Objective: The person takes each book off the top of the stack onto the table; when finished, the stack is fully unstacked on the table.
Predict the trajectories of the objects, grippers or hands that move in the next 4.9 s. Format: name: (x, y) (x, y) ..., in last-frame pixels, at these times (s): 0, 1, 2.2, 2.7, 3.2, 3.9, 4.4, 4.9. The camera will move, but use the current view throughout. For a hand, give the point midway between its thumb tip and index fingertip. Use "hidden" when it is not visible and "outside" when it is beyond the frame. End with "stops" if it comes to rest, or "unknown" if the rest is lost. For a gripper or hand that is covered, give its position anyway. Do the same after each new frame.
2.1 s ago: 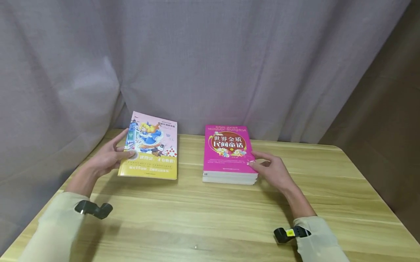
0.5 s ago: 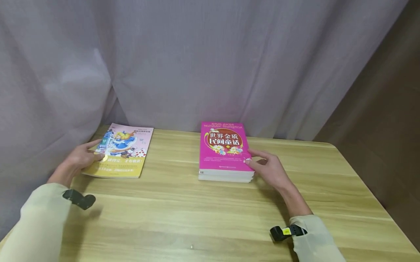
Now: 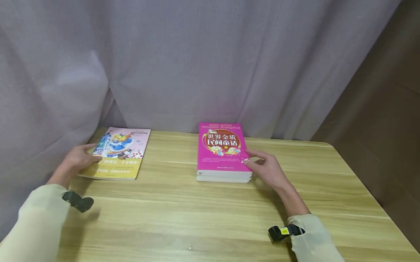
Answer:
magenta book with round red emblem: (222, 146) (222, 146) (223, 146) (222, 147) (215, 148) (214, 148) stops
left hand: (105, 150) (158, 139) (213, 144) (212, 144) (202, 144) (202, 147) (200, 148) (199, 145)

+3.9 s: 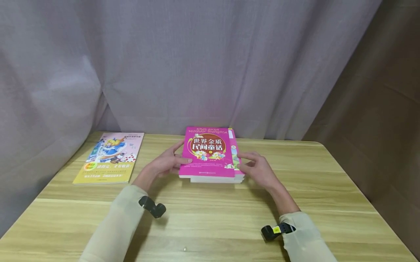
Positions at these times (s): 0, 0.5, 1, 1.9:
magenta book with round red emblem: (207, 150) (206, 153) (205, 151) (196, 143)
left hand: (195, 149) (194, 150) (192, 147) (183, 137)

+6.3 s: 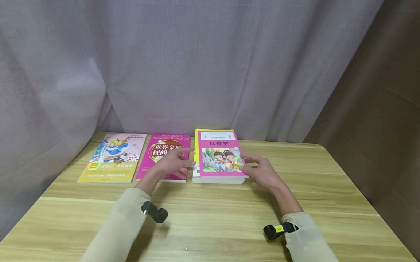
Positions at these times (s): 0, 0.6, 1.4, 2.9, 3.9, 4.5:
pink book with two cartoon children: (221, 153) (224, 156) (229, 160) (247, 154) (268, 156) (263, 158)
right hand: (247, 160) (248, 161) (251, 160) (270, 151) (289, 152) (285, 157)

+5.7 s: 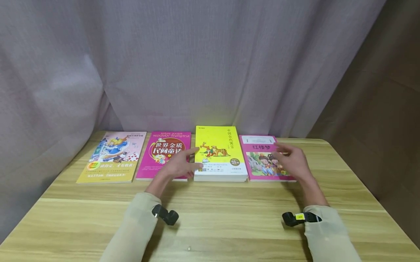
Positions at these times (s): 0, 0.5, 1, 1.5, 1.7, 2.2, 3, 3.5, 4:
yellow book with tiger: (219, 150) (219, 150) (219, 149) (220, 151) (221, 152) (225, 155) (232, 159) (247, 156) (271, 153)
right hand: (279, 148) (249, 156) (244, 160) (248, 160) (249, 161) (252, 161) (256, 161) (273, 155) (298, 153)

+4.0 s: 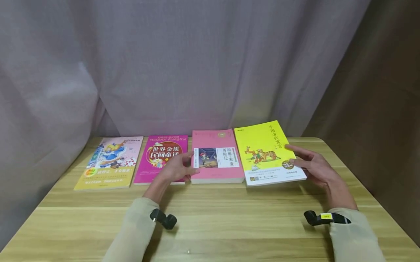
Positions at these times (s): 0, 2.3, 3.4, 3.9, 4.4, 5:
yellow book with tiger: (266, 153) (305, 160) stops
light pink book with white title panel: (216, 154) (216, 154) (210, 157) (207, 156) stops
right hand: (293, 152) (335, 159) (286, 146) (261, 150) (245, 162) (243, 164)

